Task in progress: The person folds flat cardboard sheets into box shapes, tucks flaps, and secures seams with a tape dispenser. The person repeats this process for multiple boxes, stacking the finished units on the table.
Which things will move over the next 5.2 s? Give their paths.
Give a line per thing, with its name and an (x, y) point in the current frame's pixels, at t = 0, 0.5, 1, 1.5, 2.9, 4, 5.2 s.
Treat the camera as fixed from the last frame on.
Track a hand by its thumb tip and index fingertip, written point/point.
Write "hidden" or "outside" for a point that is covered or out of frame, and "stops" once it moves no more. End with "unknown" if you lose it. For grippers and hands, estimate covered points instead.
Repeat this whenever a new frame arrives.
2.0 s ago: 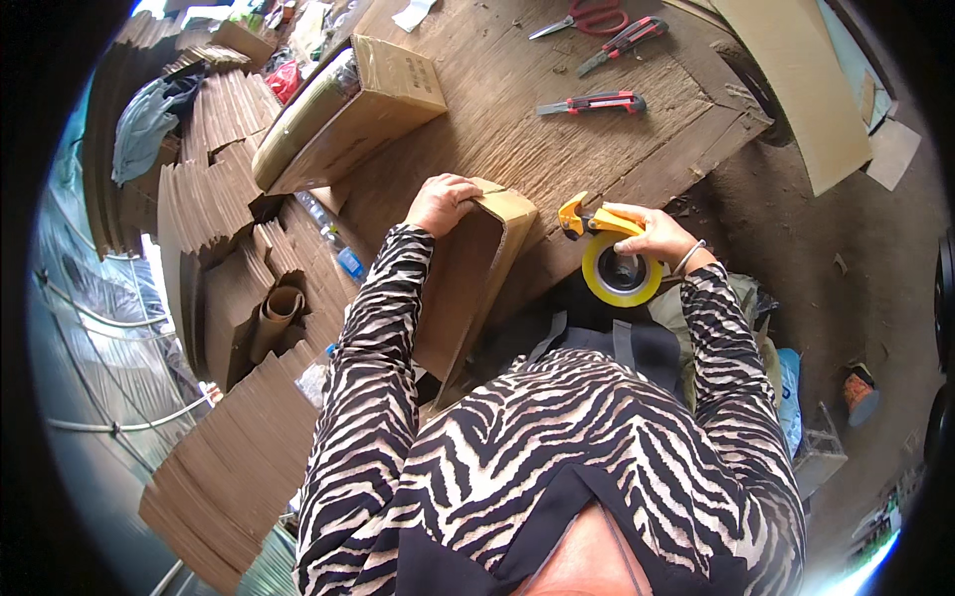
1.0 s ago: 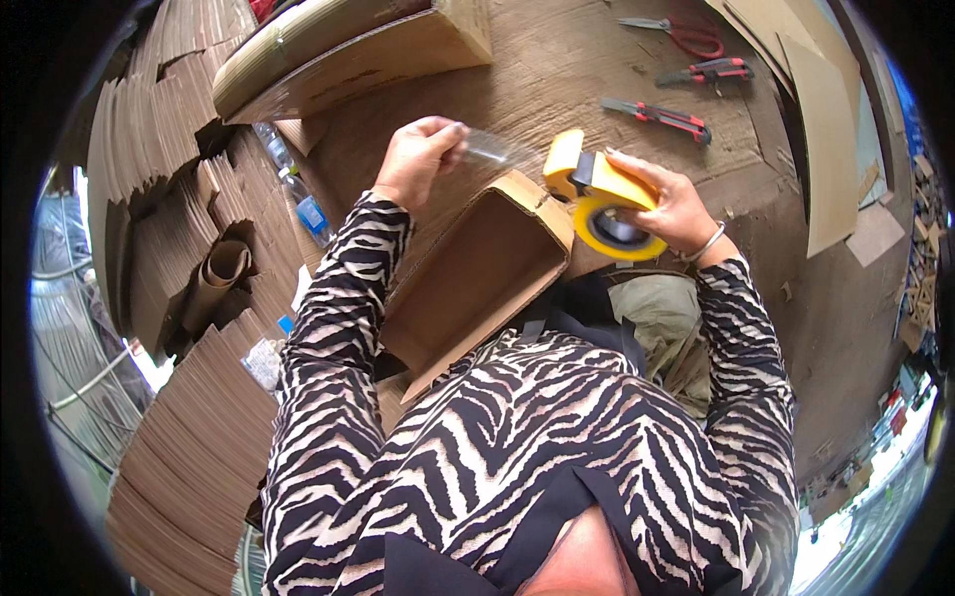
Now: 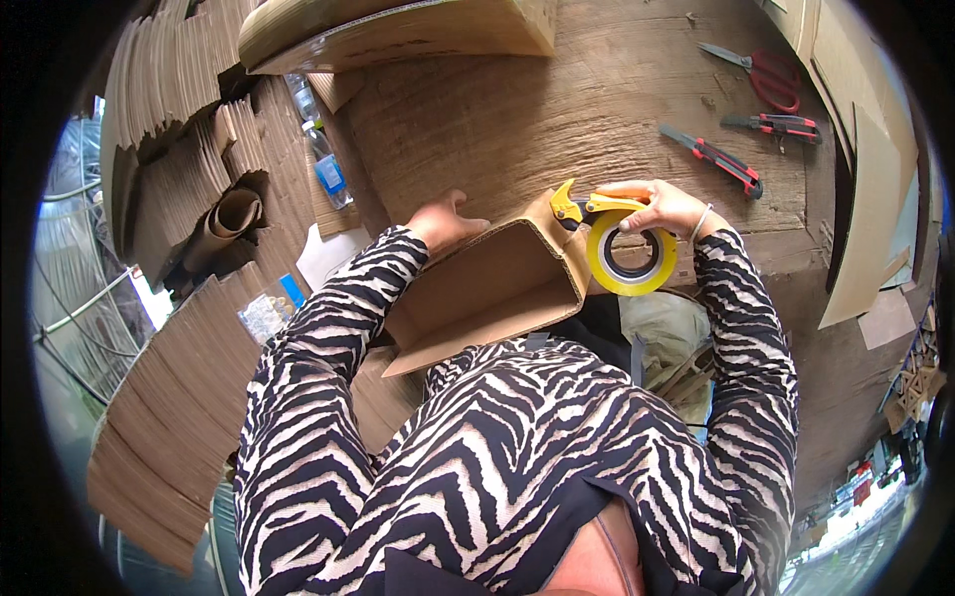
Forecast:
small open-sided cardboard box: (489, 286) (521, 293) (531, 281) (472, 266) (495, 273) (492, 264) (487, 255)
yellow tape dispenser: (619, 238) (621, 248) (614, 290) (601, 284) (571, 313) (542, 337) (635, 275)
left hand: (481, 224)/(459, 199) (524, 244)/(543, 216) (523, 226)/(543, 214) (555, 240)/(541, 251) (567, 218)/(553, 210) (564, 214)/(561, 207) (509, 293)/(518, 273)
right hand: (623, 230)/(602, 194) (622, 240)/(602, 207) (622, 279)/(604, 244) (607, 271)/(599, 238) (580, 310)/(597, 270) (547, 334)/(546, 294) (645, 281)/(668, 253)

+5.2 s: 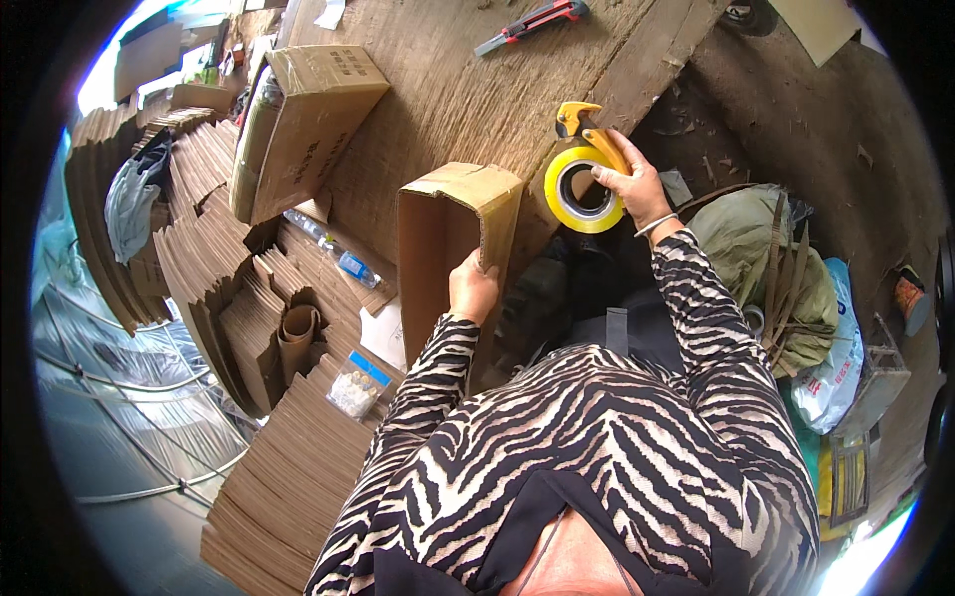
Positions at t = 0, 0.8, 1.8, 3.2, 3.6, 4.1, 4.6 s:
small open-sided cardboard box: (452, 246) (456, 206) (284, 413) (228, 358) (234, 402) (241, 402) (231, 392)
yellow tape dispenser: (585, 174) (622, 124) (449, 78) (122, 184) (130, 264) (133, 296) (151, 261)
left hand: (496, 267)/(494, 246) (518, 207)/(514, 188) (280, 455)/(268, 424) (196, 325)/(199, 287) (205, 345)/(191, 322) (209, 355)/(193, 334) (196, 338)/(187, 319)
right hand: (592, 170)/(603, 133) (630, 124)/(638, 79) (471, 70)/outside (81, 192)/(96, 147) (96, 260)/(114, 244) (113, 313)/(107, 251) (166, 257)/(110, 237)

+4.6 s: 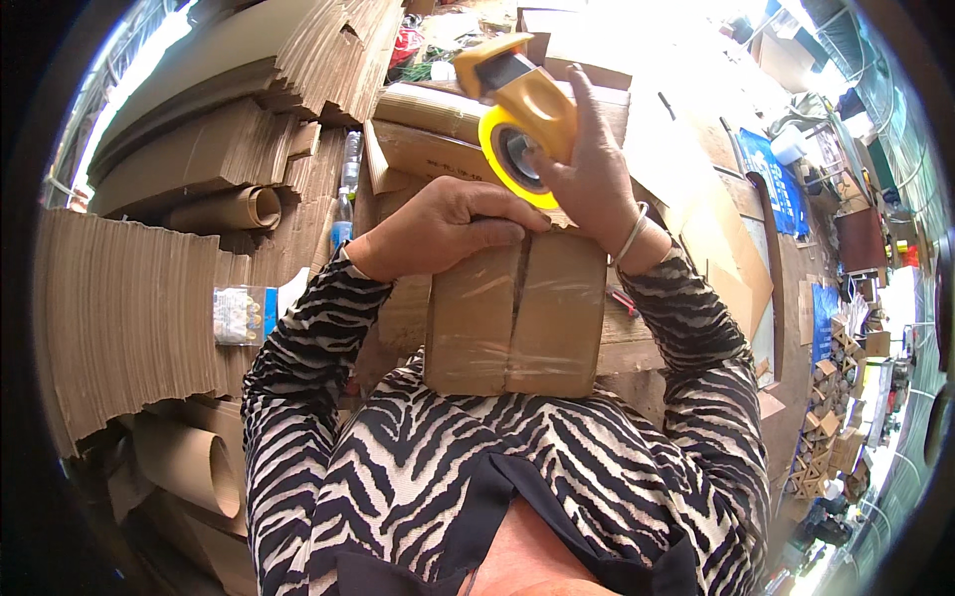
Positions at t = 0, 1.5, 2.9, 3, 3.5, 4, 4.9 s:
small open-sided cardboard box: (516, 310) (525, 275) stops
yellow tape dispenser: (522, 119) (641, 195) (671, 207) (682, 204) (708, 224) (667, 234) (670, 198)
left hand: (519, 237)/(541, 227) (550, 127)/(582, 151) (556, 109)/(561, 105) (550, 114)/(562, 109) (574, 94)/(597, 192) (588, 118)/(597, 182) (527, 104)/(500, 111)
right hand: (532, 149)/(569, 73) (676, 236)/(684, 177) (695, 260)/(726, 173) (698, 264)/(729, 180) (717, 261)/(768, 223) (709, 259)/(703, 263) (711, 251)/(703, 190)

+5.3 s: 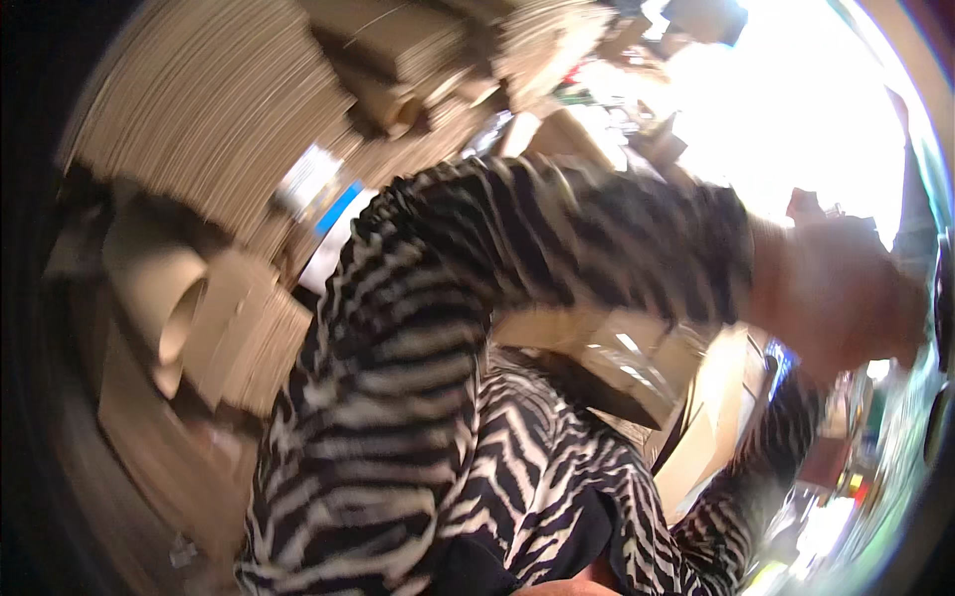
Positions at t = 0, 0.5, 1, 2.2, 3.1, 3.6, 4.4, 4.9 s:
small open-sided cardboard box: (612, 358) (612, 358) (612, 358) (612, 358) (612, 358) (612, 358) (605, 332) (663, 353)
yellow tape dispenser: (769, 375) (767, 396) (779, 383) (791, 356) (759, 358) (732, 356) (722, 366) (724, 371)
scrap of clear tape: (496, 299) (386, 311) (384, 336) hidden hidden hidden hidden hidden
left hand: (765, 256)/(777, 239) (351, 301)/(358, 303) (368, 329)/(363, 327) (437, 211)/(443, 203) (721, 213)/(708, 221) (617, 190)/(598, 196) (586, 262)/(587, 249) (672, 274)/(683, 277)
right hand: (801, 270)/(818, 245) (771, 385)/(791, 367) (773, 376)/(790, 361) (785, 376)/(819, 362) (752, 388)/(788, 358) (730, 385)/(757, 344) (718, 394)/(748, 355) (717, 402)/(748, 364)

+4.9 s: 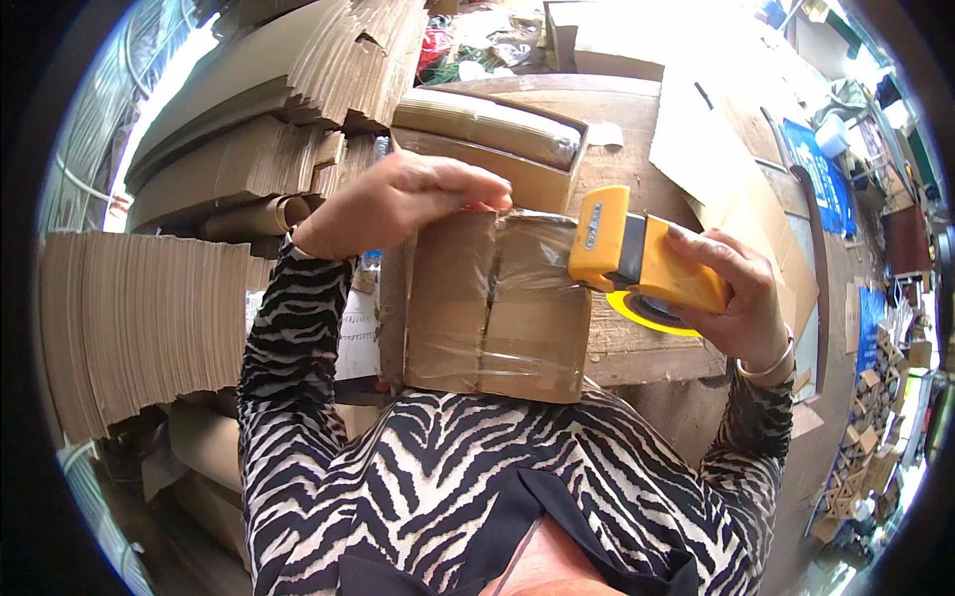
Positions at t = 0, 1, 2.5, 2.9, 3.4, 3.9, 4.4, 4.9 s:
small open-sided cardboard box: (497, 305) (525, 313) (509, 326) (509, 330) (508, 332) (490, 331) (461, 316) (433, 322)
yellow tape dispenser: (645, 262) (660, 282) (545, 297) (552, 305) (555, 300) (560, 268) (605, 297) (526, 370)
left hand: (471, 206)/(499, 194) (550, 230)/(545, 223) (497, 280)/(511, 256) (506, 286)/(509, 268) (514, 276)/(520, 263) (509, 263)/(501, 262) (448, 242)/(433, 256) (439, 239)/(424, 240)
right hand: (667, 304)/(671, 236) (679, 326)/(687, 260) (579, 316)/(563, 270) (581, 320)/(561, 288) (591, 304)/(561, 283) (580, 264)/(583, 225) (595, 314)/(606, 281) (459, 235)/(452, 229)

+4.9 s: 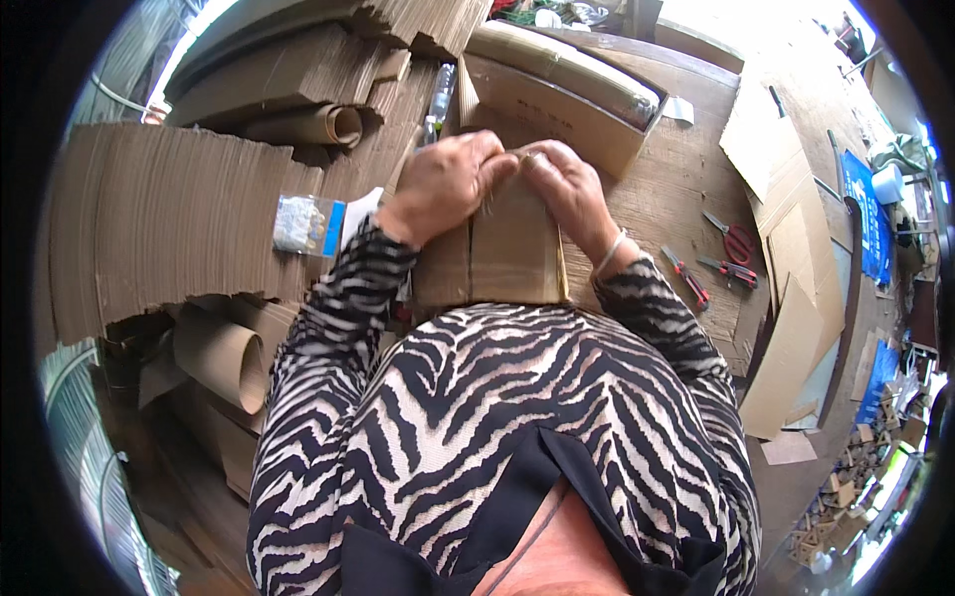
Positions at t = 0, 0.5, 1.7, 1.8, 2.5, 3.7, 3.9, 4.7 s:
small open-sided cardboard box: (492, 241) (429, 230) (508, 186) (500, 192) (507, 255) (504, 265) (501, 265) (511, 249)
yellow tape dispenser: (564, 276) (564, 276) (564, 276) (564, 276) (564, 276) hidden hidden (631, 284)
left hand: (512, 160)/(494, 160) (307, 172)/(325, 169) (382, 191)/(392, 164) (405, 161)/(418, 120) (464, 186)/(481, 167) (500, 219)/(504, 184) (506, 224)/(503, 189) (498, 219)/(489, 187)
right hand: (531, 162)/(522, 156) (562, 271)/(573, 244) (577, 224)/(585, 206) (570, 236)/(582, 234) (545, 193)/(548, 175) (533, 204)/(537, 188) (534, 208)/(534, 178) (601, 309)/(632, 281)

